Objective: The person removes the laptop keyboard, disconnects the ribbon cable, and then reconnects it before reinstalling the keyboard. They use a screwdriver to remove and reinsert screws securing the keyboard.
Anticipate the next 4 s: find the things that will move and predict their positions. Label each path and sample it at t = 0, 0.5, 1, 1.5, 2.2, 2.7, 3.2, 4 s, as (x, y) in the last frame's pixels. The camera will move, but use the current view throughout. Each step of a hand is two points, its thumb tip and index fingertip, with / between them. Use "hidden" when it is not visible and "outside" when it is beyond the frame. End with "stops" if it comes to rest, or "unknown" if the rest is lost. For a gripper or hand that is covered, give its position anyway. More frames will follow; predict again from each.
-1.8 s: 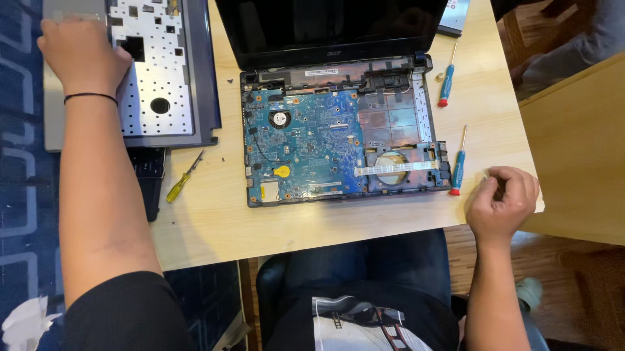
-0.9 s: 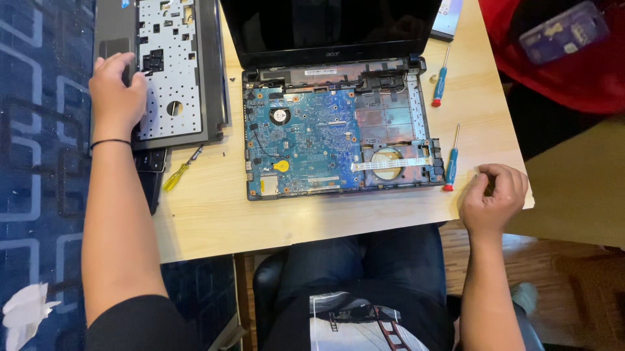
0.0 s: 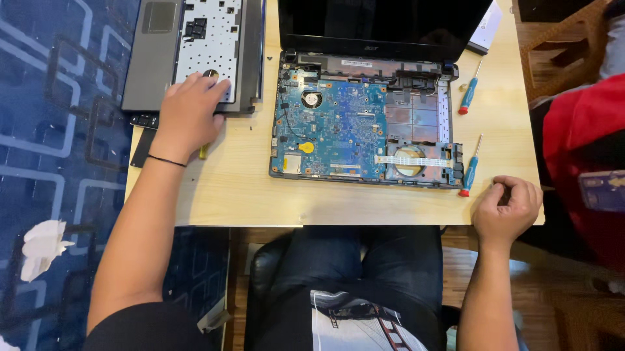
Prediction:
grey laptop top cover with touchpad: (197, 31) (199, 39) (193, 20) (181, 71) (313, 141) (413, 233) (355, 224) (373, 119)
left hand: (216, 116)/(224, 89) (206, 110)/(228, 72) (195, 102)/(221, 54) (212, 146)/(192, 104) (435, 249)/(422, 223) (316, 215)/(302, 174) (264, 229)/(256, 203) (289, 124)/(280, 98)
right hand: (503, 191)/(496, 185) (502, 190)/(494, 186) (503, 191)/(495, 185) (442, 202)/(433, 208) (447, 228)/(451, 249) (564, 222)/(527, 202) (471, 266)/(474, 235) (458, 137)/(461, 129)

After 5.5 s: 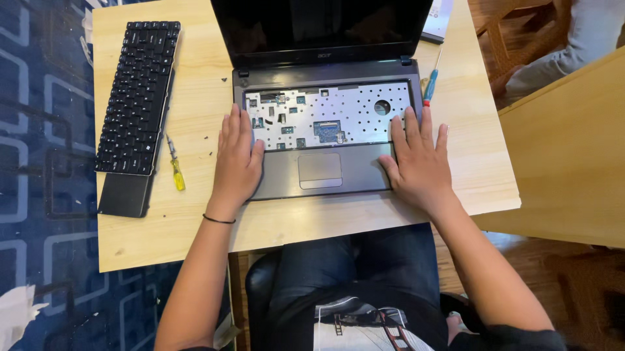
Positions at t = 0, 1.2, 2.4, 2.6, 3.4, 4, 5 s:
black laptop keyboard: (140, 96) (140, 96) (140, 96) (140, 96) (140, 96) (140, 91) (235, 142)
left hand: (260, 139)/(246, 113) (317, 199)/(316, 158) (306, 93)/(293, 71) (296, 97)/(291, 75) (240, 68)/(236, 72) (172, 99)/(106, 63) (277, 168)/(261, 125)
right hand: (379, 153)/(395, 120) (358, 193)/(354, 158) (308, 98)/(317, 70) (318, 93)/(321, 70) (371, 88)/(372, 64) (372, 91)/(372, 65) (345, 124)/(334, 117)

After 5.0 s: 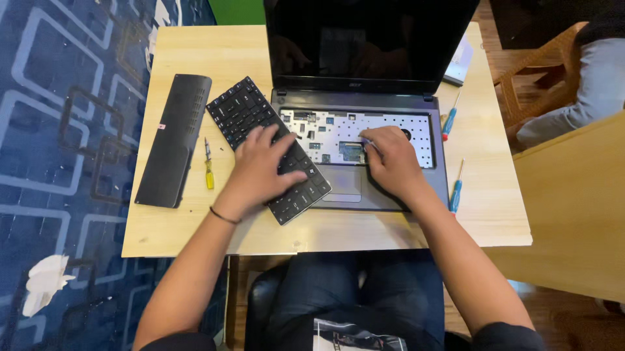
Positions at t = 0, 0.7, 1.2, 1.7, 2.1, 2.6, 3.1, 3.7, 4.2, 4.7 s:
grey laptop top cover with touchpad: (356, 150) (356, 150) (356, 150) (356, 150) (352, 147) (352, 145) (345, 138) (341, 136) (344, 143) (344, 143)
black laptop keyboard: (268, 149) (217, 124) (171, 85) (178, 86) stops
left hand: (304, 177)/(294, 136) (222, 177)/(182, 148) (145, 102)/(147, 75) (242, 147)/(241, 129) (280, 159)/(276, 133) (281, 112)/(271, 81) (279, 114)/(272, 87) (275, 121)/(272, 84) (276, 123)/(266, 99) (277, 119)/(271, 105)
right hand: (369, 145)/(360, 137) (276, 203)/(271, 167) (381, 214)/(380, 180) (372, 211)/(365, 172) (371, 213)/(364, 175) (368, 215)/(363, 176) (361, 175)/(355, 152) (318, 106)/(314, 105) (315, 116)/(314, 113) (314, 112)/(314, 115)

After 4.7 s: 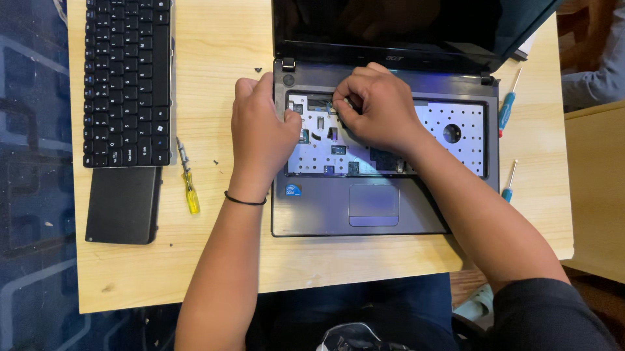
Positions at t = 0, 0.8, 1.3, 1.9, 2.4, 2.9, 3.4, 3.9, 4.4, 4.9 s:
left hand: (287, 112)/(277, 90) (287, 114)/(276, 93) (288, 113)/(275, 90) (287, 114)/(276, 98) (287, 115)/(275, 87) (286, 116)/(268, 71) (289, 115)/(277, 70) (302, 109)/(319, 106) (291, 109)/(317, 102) (290, 114)/(319, 103)

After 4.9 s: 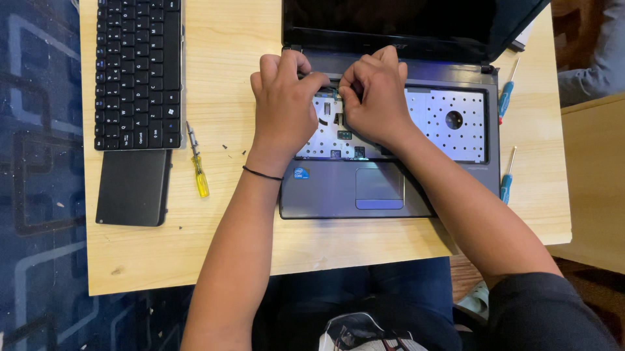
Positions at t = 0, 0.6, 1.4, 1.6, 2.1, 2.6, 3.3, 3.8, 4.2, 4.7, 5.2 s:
left hand: (296, 99)/(324, 88) (295, 98)/(325, 88) (295, 98)/(325, 88) (296, 99)/(326, 88) (292, 99)/(324, 86) (267, 80)/(280, 67) (276, 88)/(279, 73) (276, 83)/(279, 72) (289, 100)/(293, 105) (299, 113)/(305, 120) (300, 109)/(307, 117)
right hand: (347, 92)/(349, 94) (345, 89)/(347, 95) (354, 93)/(342, 94) (363, 95)/(344, 100) (364, 101)/(341, 101) (367, 100)/(338, 86) (312, 110)/(310, 114) (327, 110)/(315, 116) (331, 96)/(325, 96) (330, 102)/(326, 104) (328, 103)/(323, 106)

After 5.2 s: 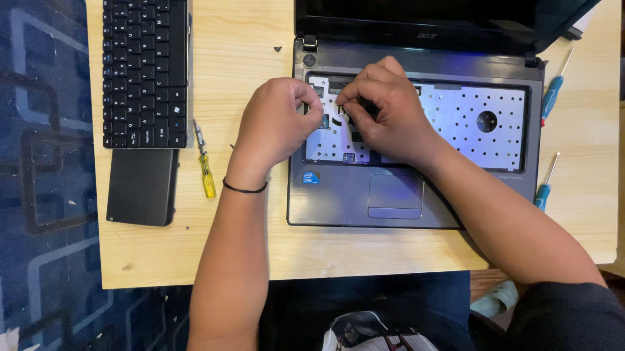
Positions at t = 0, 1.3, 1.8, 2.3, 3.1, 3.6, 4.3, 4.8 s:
left hand: (312, 107)/(320, 115) (286, 100)/(290, 108) (276, 97)/(284, 101) (274, 96)/(281, 98) (273, 97)/(285, 99) (274, 97)/(282, 98) (276, 94)/(282, 97) (282, 95)/(285, 96)
right hand: (344, 100)/(338, 104) (337, 103)/(331, 117) (333, 103)/(328, 115) (319, 110)/(318, 116) (315, 112)/(333, 120) (321, 109)/(308, 124) (342, 97)/(312, 120) (325, 106)/(317, 108)

